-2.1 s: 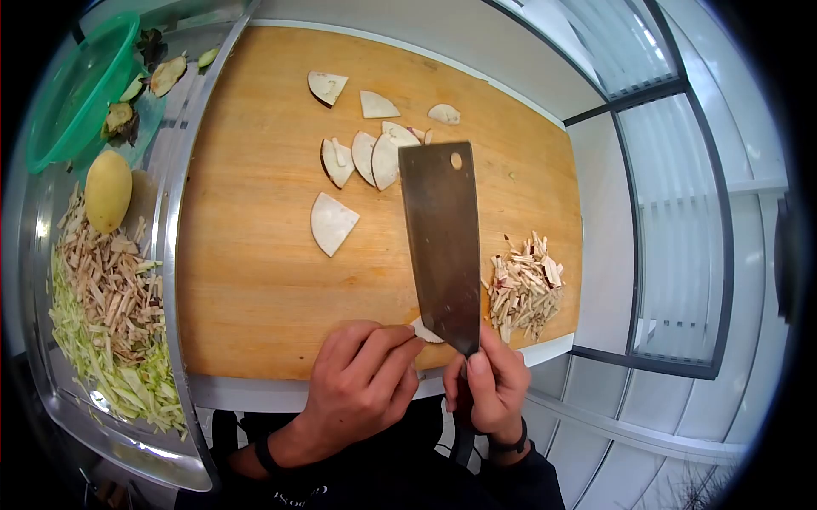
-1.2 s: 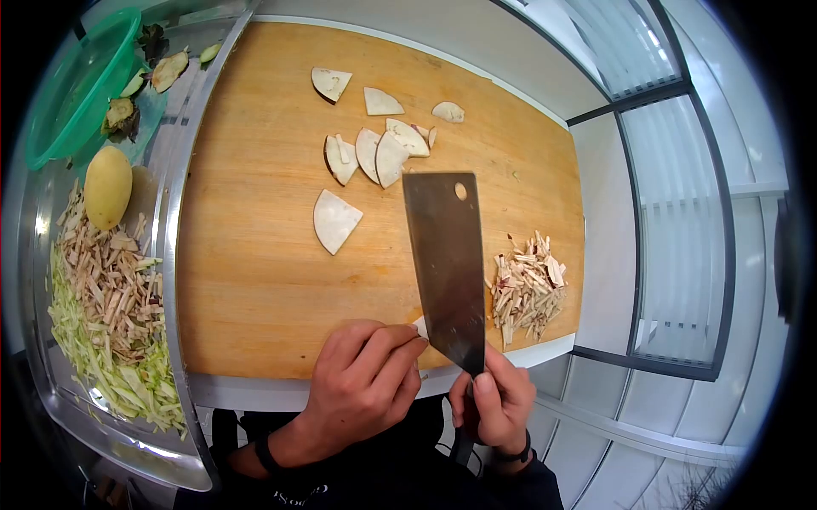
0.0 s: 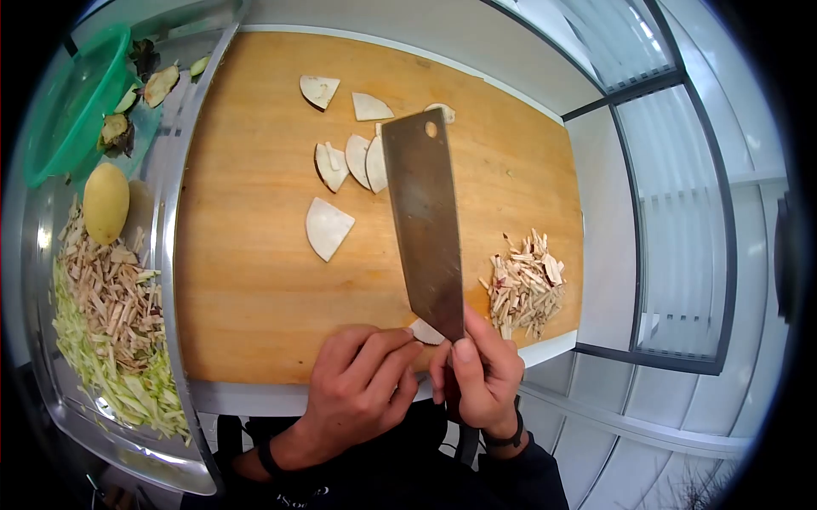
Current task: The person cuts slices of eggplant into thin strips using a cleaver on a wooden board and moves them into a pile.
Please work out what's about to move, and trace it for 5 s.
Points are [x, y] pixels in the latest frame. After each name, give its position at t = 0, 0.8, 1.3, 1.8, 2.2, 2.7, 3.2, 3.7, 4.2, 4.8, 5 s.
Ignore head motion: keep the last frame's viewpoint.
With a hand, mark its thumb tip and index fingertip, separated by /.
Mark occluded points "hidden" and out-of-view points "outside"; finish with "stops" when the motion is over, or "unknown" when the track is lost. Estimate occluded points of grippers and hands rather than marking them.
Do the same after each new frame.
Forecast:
steel cleaver with red handle: [428, 229] [423, 226] [433, 284] [434, 231] [506, 288] [477, 305] [454, 312] [475, 300] [589, 275] [597, 276] [602, 282]
small fan-shaped eggplant slice: [426, 331] [426, 332] [415, 331] [426, 333] [435, 327] [437, 328] [434, 329] [457, 315] [576, 271] [584, 268] [584, 270]
left hand: [397, 363]/[415, 348] [401, 364]/[411, 346] [400, 364]/[412, 348] [397, 363]/[413, 352] [395, 362]/[413, 350] [395, 363]/[414, 352] [398, 363]/[416, 351] [421, 363]/[440, 349] [552, 327]/[576, 287] [578, 323]/[597, 289] [574, 326]/[590, 292]
right hand: [459, 343]/[445, 293] [456, 344]/[445, 293] [468, 389]/[454, 344] [454, 346]/[446, 295] [536, 366]/[515, 331] [512, 373]/[488, 344] [484, 379]/[458, 355] [505, 371]/[471, 345] [588, 336]/[570, 303] [594, 332]/[578, 299] [598, 335]/[583, 302]

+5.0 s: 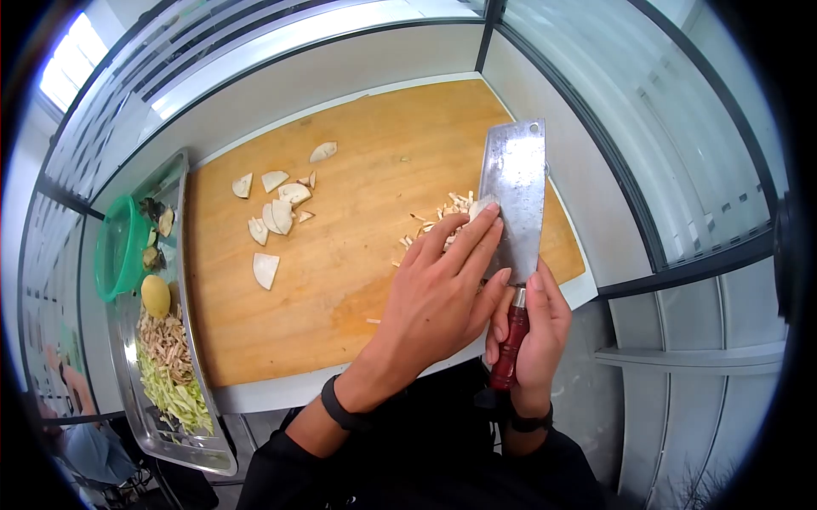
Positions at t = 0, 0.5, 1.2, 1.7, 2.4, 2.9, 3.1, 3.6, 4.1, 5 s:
steel cleaver with red handle: [514, 208] [526, 206] [531, 210] [523, 215] [540, 212] [534, 212] [533, 211] [524, 213] [355, 295] [415, 270]
small fan-shaped eggplant slice: [483, 207] [494, 204] [487, 207] [480, 216] [466, 221] [466, 221] [466, 221] [466, 221] [466, 221] hidden
quarter-round eggplant slice with purple rim: [295, 193] [295, 193] [295, 193] [295, 193] [295, 193] [295, 193] [288, 191] [298, 205] [285, 313] [348, 324]
left hand: [496, 273]/[493, 227] [499, 274]/[486, 215] [491, 270]/[474, 215] [475, 234]/[470, 194] [403, 227]/[393, 201] [299, 198]/[287, 177] [297, 190]/[291, 179] [294, 213]/[293, 179] [277, 313]/[274, 301] [354, 340]/[337, 316]
right hand: [539, 272]/[510, 241] [555, 277]/[526, 246] [562, 287]/[533, 253] [560, 294]/[535, 256] [574, 291]/[549, 253] [569, 288]/[542, 251] [568, 287]/[543, 250] [561, 291]/[533, 254] [415, 362]/[392, 325] [451, 350]/[439, 310]

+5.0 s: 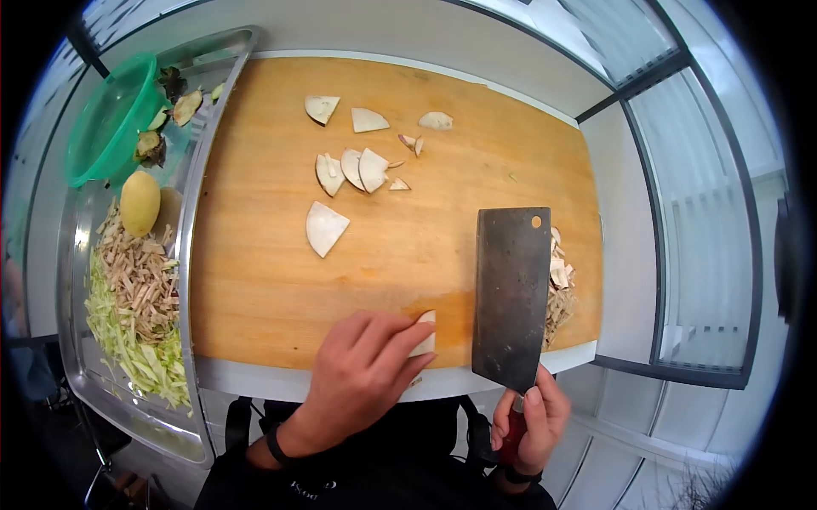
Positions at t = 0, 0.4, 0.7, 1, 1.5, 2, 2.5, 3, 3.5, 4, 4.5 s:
steel cleaver with red handle: [511, 301] [502, 307] [495, 308] [489, 302] [479, 267] [497, 250] [489, 296] [469, 219] [486, 301] [469, 247] [500, 275]
quarter-round eggplant slice with purple rim: [423, 334] [431, 329] [437, 323] stops
right hand: [530, 390]/[517, 347] [512, 399]/[502, 358] [500, 403]/[491, 362] [493, 398]/[488, 354] [488, 367]/[481, 322] [504, 353]/[496, 308] [495, 391]/[485, 351] [486, 321]/[481, 273] [491, 397]/[485, 356] [484, 349]/[478, 302] [505, 375]/[496, 334]

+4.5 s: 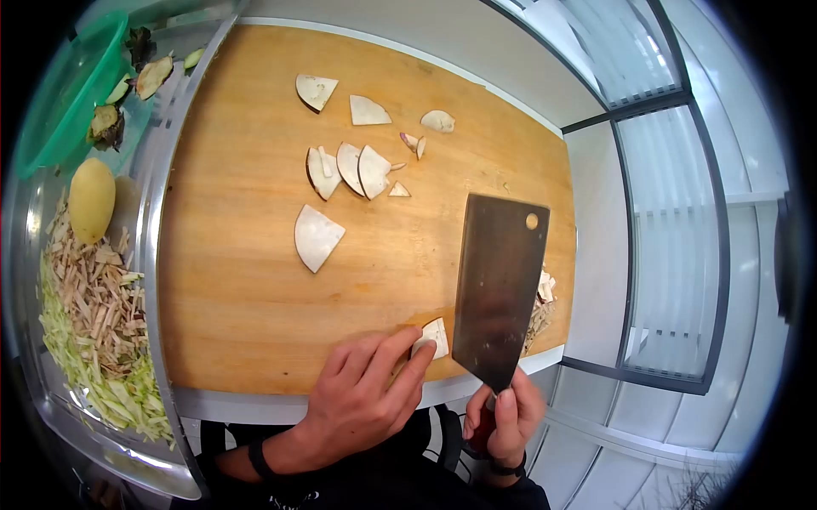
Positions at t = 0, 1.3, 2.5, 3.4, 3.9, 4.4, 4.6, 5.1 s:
steel cleaver with red handle: [498, 292] [501, 288] [481, 314] [492, 304] [473, 286] [489, 291] [476, 316] [469, 240]
right hand: [503, 389]/[490, 348] [503, 389]/[489, 346] [488, 410]/[479, 368] [498, 402]/[485, 359] [480, 385]/[474, 340] [492, 393]/[483, 348] [483, 413]/[472, 371] [478, 350]/[476, 299]

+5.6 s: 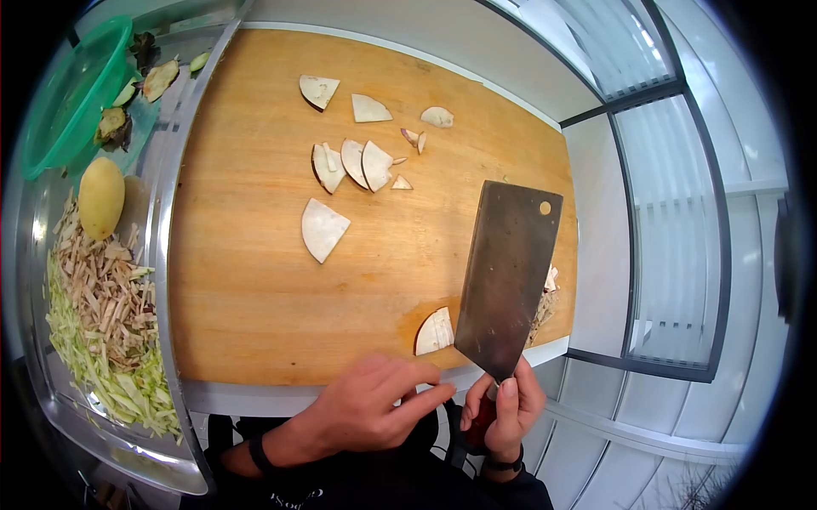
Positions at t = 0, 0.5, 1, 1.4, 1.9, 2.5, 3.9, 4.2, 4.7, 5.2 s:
steel cleaver with red handle: [506, 279] [482, 302] [475, 295] [480, 245] [490, 304] [480, 303] [482, 299] [482, 299] [469, 262] [486, 291]
left hand: [413, 395]/[448, 390] [419, 393]/[413, 385] [407, 362]/[416, 349] [409, 364]/[418, 348] [429, 413]/[397, 419] [414, 396]/[433, 388] [426, 433]/[455, 427] [409, 369]/[421, 348] stops
right hand: [508, 378]/[494, 336] [486, 403]/[474, 359] [482, 395]/[472, 351] [486, 350]/[482, 301] [491, 404]/[475, 362] [482, 402]/[470, 359] [485, 395]/[476, 354] [484, 395]/[471, 353] [474, 366]/[468, 318] [488, 395]/[475, 351]

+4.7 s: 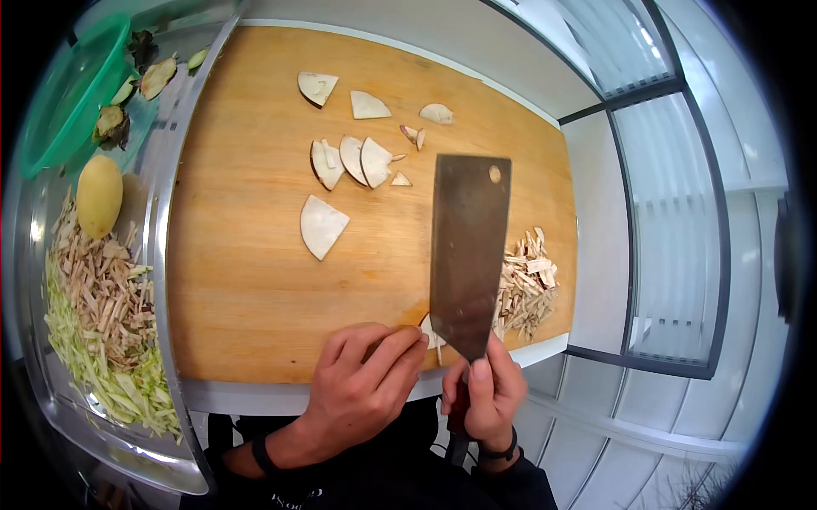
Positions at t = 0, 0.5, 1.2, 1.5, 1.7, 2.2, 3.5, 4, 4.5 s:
steel cleaver with red handle: [468, 259] [486, 288] [462, 237] [488, 282] [475, 305] [476, 297] [475, 304] [460, 233] [474, 305]
right hand: [474, 363]/[468, 314] [488, 392]/[476, 348] [471, 346]/[465, 295] [487, 388]/[475, 343] [481, 405]/[470, 359] [480, 399]/[466, 356] [478, 406]/[467, 361] [469, 343]/[463, 290] [474, 408]/[463, 364]

